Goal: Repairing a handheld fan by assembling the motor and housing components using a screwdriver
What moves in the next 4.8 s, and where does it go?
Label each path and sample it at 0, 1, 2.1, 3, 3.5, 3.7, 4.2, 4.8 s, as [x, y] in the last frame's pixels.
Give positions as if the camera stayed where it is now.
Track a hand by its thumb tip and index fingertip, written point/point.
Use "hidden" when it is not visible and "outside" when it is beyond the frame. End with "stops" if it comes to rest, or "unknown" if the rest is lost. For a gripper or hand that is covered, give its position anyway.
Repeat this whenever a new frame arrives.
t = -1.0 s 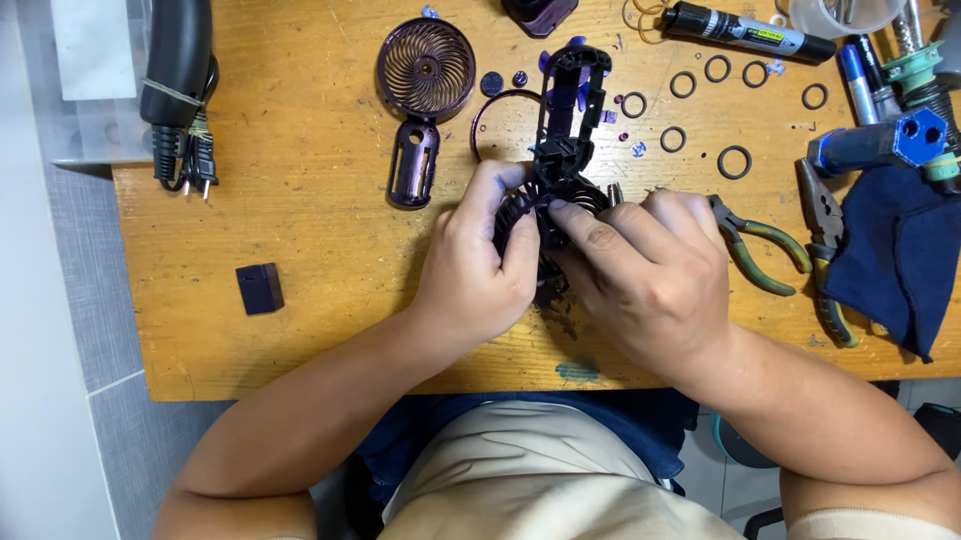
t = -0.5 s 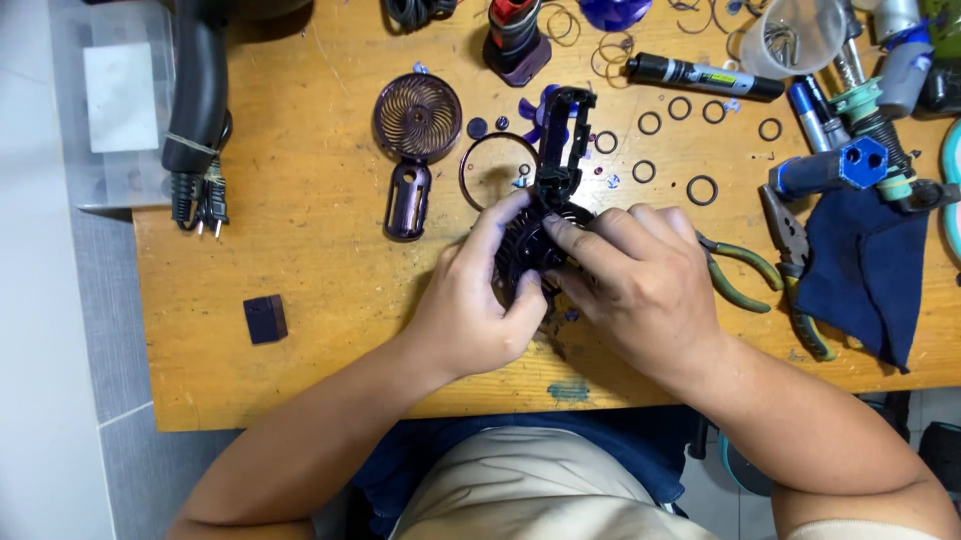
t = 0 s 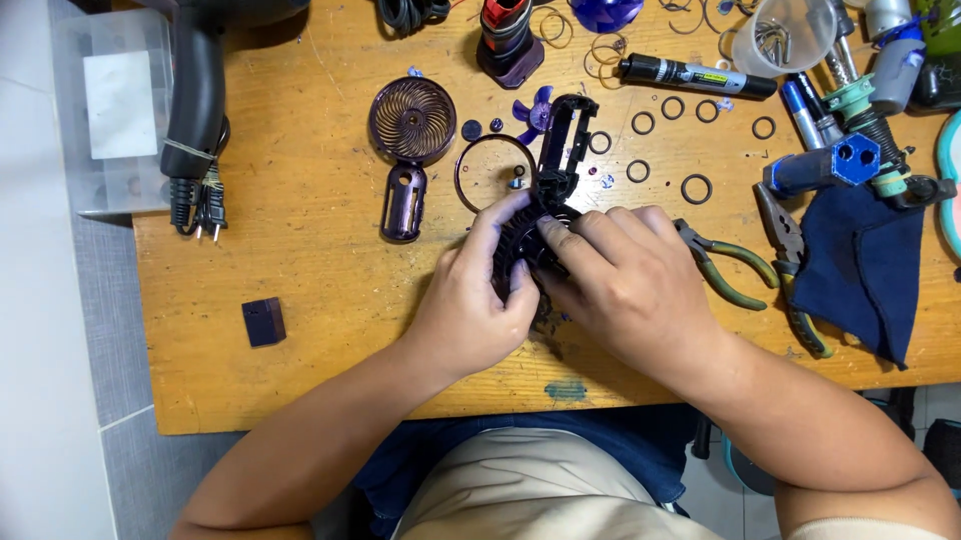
dark purple fan housing with motor and handle frame: [542, 219] [554, 228] [539, 224] [530, 213] [526, 209] [525, 204] [522, 197] [531, 209]
left hand: [518, 269]/[526, 191] [561, 326]/[547, 193] [525, 328]/[511, 176] [543, 311]/[484, 198] [545, 310]/[480, 196] [545, 302]/[484, 195] [545, 296]/[481, 183] [544, 308]/[498, 190]
right hand: [538, 263]/[549, 222] [556, 277]/[566, 229] [560, 310]/[573, 263] [548, 302]/[532, 259] [557, 301]/[527, 265] [549, 299]/[525, 259] [558, 289]/[524, 259] [559, 297]/[538, 262]

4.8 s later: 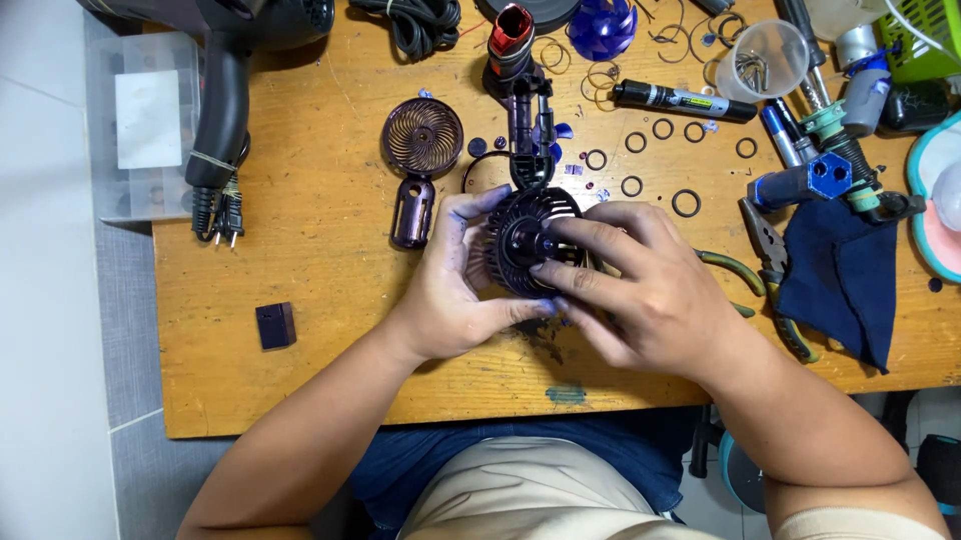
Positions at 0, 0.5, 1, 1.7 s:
dark purple fan housing with motor and handle frame: [535, 218] [539, 222] [547, 248] [537, 275]
left hand: [546, 310]/[503, 201] [536, 313]/[512, 194] [510, 302]/[538, 207] [490, 267]/[548, 270]
right hand: [560, 299]/[541, 266] [556, 299]/[554, 264] [555, 320]/[560, 281] [541, 333]/[552, 292]

